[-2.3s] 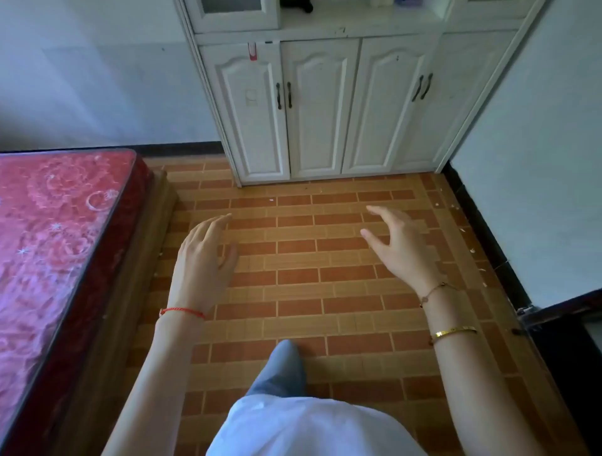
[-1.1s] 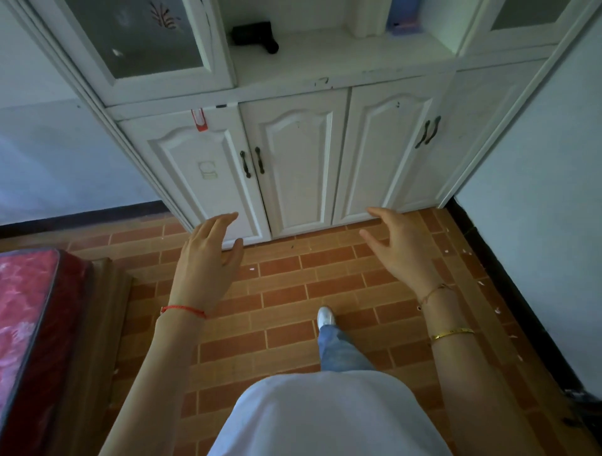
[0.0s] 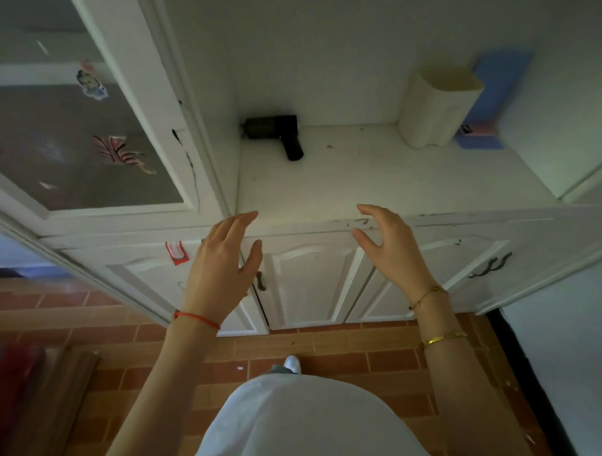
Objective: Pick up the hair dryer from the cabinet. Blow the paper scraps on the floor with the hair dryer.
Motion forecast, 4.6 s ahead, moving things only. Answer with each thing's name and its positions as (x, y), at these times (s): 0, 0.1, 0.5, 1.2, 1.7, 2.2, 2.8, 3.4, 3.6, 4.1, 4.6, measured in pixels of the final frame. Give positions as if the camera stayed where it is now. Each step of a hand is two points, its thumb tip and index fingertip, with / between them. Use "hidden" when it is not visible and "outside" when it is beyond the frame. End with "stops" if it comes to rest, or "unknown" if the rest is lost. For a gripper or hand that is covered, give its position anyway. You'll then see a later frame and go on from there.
black hair dryer: (277, 129) (277, 129) (277, 129) (274, 128) (288, 126) (308, 150) (363, 178) (504, 281) (589, 342) outside outside
left hand: (256, 243)/(254, 215) (259, 227)/(257, 200) (265, 191)/(262, 168) (267, 171)/(261, 152) (270, 147)/(259, 143) (281, 142)/(286, 150) (334, 161)/(341, 169) (476, 252)/(476, 250) (553, 307)/(558, 308) outside outside
right hand: (353, 230)/(358, 206) (349, 215)/(355, 193) (333, 174)/(338, 158) (278, 140)/(293, 147) (294, 138)/(307, 143) (314, 167)/(323, 168) (358, 193)/(353, 197) (494, 298)/(486, 297) (573, 364)/(561, 358) outside outside

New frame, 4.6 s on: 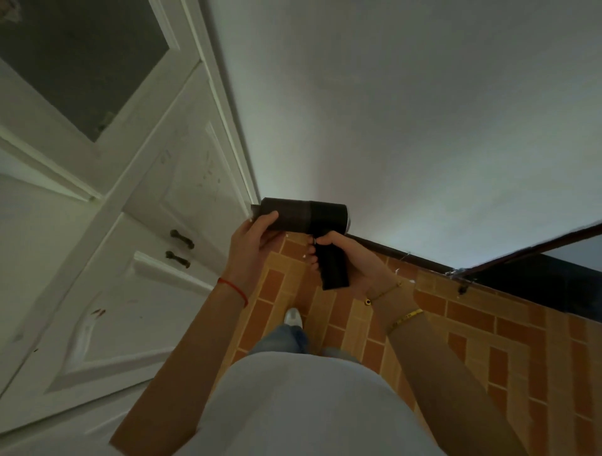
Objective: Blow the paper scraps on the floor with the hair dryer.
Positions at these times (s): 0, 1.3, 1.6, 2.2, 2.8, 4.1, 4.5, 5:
black hair dryer: (311, 218) (301, 235) (299, 238) (300, 243) (295, 236) (309, 253) stops
left hand: (276, 216)/(281, 213) (287, 236)/(288, 232) (286, 239)/(287, 237) (282, 261)/(276, 254) (281, 262)/(276, 254) (281, 262)/(276, 255) (283, 262)/(279, 254) (289, 262)/(286, 254)
right hand: (313, 244)/(309, 245) (301, 244)/(300, 245) (300, 243)/(295, 246) (298, 249)/(299, 248) (292, 240)/(296, 239) (307, 258)/(310, 254) stops

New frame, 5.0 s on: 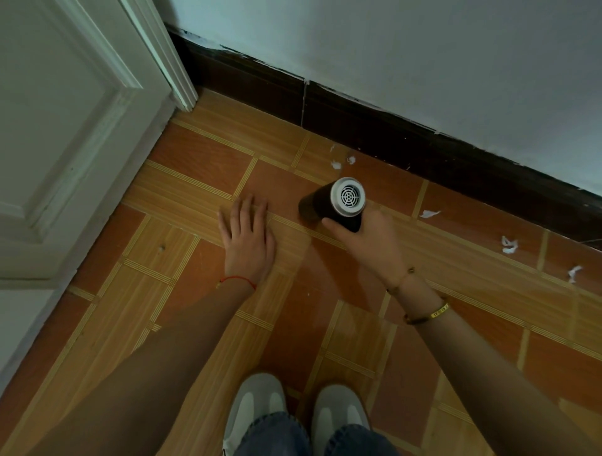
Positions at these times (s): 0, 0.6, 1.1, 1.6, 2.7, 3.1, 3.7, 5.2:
black hair dryer: (335, 202) (348, 188) (357, 165) (367, 163) (340, 160) (291, 175) (249, 163) (194, 107)
left hand: (268, 226)/(261, 201) (268, 228)/(261, 202) (268, 229)/(261, 202) (268, 230)/(261, 202) (269, 228)/(261, 202) (228, 234)/(218, 213) (204, 234)/(192, 215) (204, 235)/(192, 215)
right hand: (325, 219)/(335, 203) (336, 205)/(359, 178) (344, 178)/(368, 159) (352, 176)/(374, 161) (327, 178)/(345, 157) (283, 197)/(292, 181) (240, 183)/(254, 160) (185, 129)/(201, 110)

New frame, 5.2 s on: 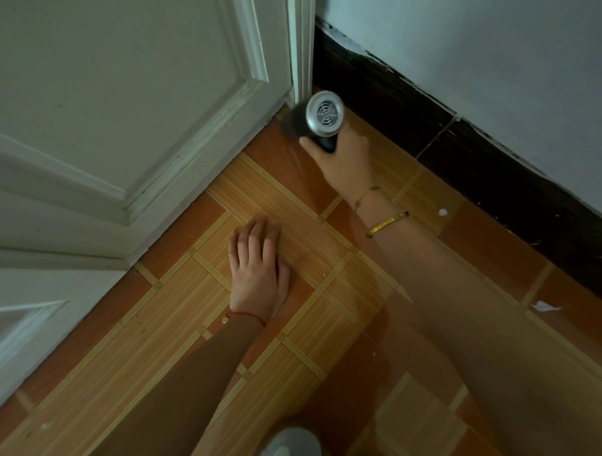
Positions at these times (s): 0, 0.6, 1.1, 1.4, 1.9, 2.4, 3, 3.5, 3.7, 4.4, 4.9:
black hair dryer: (314, 118) (335, 137) (402, 140) (359, 128) (310, 145) (355, 233) (389, 277) (509, 257) (503, 241) (546, 268) (545, 316)
left hand: (279, 253)/(272, 227) (278, 253)/(272, 229) (279, 253)/(272, 230) (279, 253)/(272, 229) (279, 253)/(272, 227) (277, 253)/(272, 230) (295, 262)/(293, 236) (382, 273)/(384, 246) (381, 274)/(384, 247) (382, 276)/(384, 248) (448, 314)/(453, 282)
right hand: (299, 140)/(319, 121) (326, 156)/(332, 164) (378, 153)/(402, 142) (338, 141)/(352, 141) (301, 164)/(308, 159) (347, 256)/(356, 243) (377, 299)/(388, 274) (484, 267)/(514, 251) (481, 252)/(508, 238) (522, 278)/(553, 268) (526, 332)/(550, 313)

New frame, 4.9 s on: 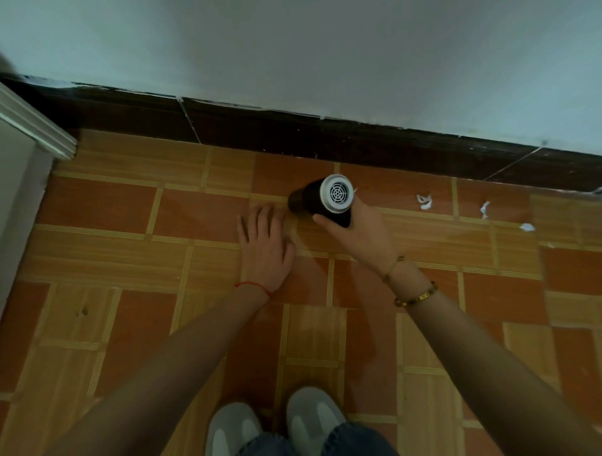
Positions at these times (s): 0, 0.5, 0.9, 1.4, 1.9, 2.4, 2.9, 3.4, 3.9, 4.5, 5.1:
black hair dryer: (324, 197) (390, 195) (392, 190) (397, 190) (406, 191) (400, 184) (384, 177) (380, 173) (360, 167) (388, 188) (477, 207)
left hand: (286, 238)/(280, 214) (303, 240)/(290, 216) (303, 239)/(290, 217) (303, 239)/(289, 217) (304, 240)/(289, 216) (304, 240)/(291, 216) (303, 240)/(289, 218) (304, 239)/(291, 215) (303, 238)/(291, 214) (303, 240)/(288, 218) (362, 237)/(361, 215)
right hand: (316, 216)/(330, 193) (376, 209)/(394, 194) (378, 204)/(397, 190) (383, 203)/(396, 190) (397, 203)/(404, 211) (391, 195)/(396, 205) (373, 192)/(393, 173) (365, 187)/(389, 168) (349, 181)/(372, 158) (377, 202)/(398, 179) (459, 217)/(480, 209)

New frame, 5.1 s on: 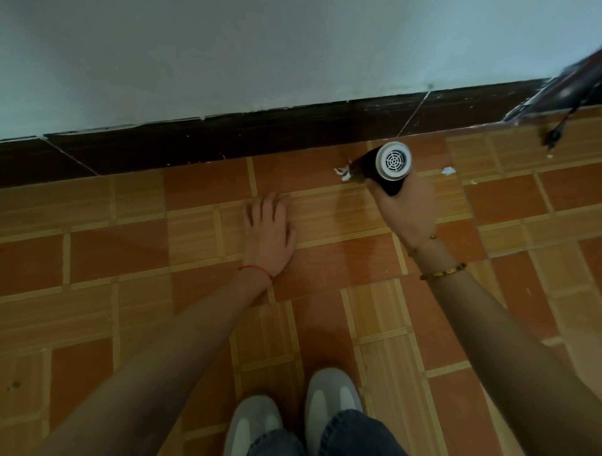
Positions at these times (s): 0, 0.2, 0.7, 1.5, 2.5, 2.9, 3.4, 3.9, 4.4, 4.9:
black hair dryer: (382, 165) (378, 170) (361, 171) (355, 157) (346, 147) (362, 157) (385, 186) (448, 167) (442, 159) (434, 160)
left hand: (289, 223)/(284, 202) (299, 224)/(291, 204) (299, 225)/(291, 202) (298, 224)/(291, 202) (299, 223)/(291, 201) (298, 224)/(290, 202) (299, 226)/(290, 203) (344, 210)/(340, 189) (351, 209)/(345, 185) (351, 209)/(345, 184)
right hand: (366, 179)/(388, 165) (365, 186)/(385, 171) (351, 187)/(367, 171) (341, 172)/(362, 151) (330, 159)/(354, 141) (348, 172)/(371, 154) (373, 202)/(390, 183) (432, 177)/(457, 169) (426, 171)/(444, 162) (420, 173)/(439, 160)

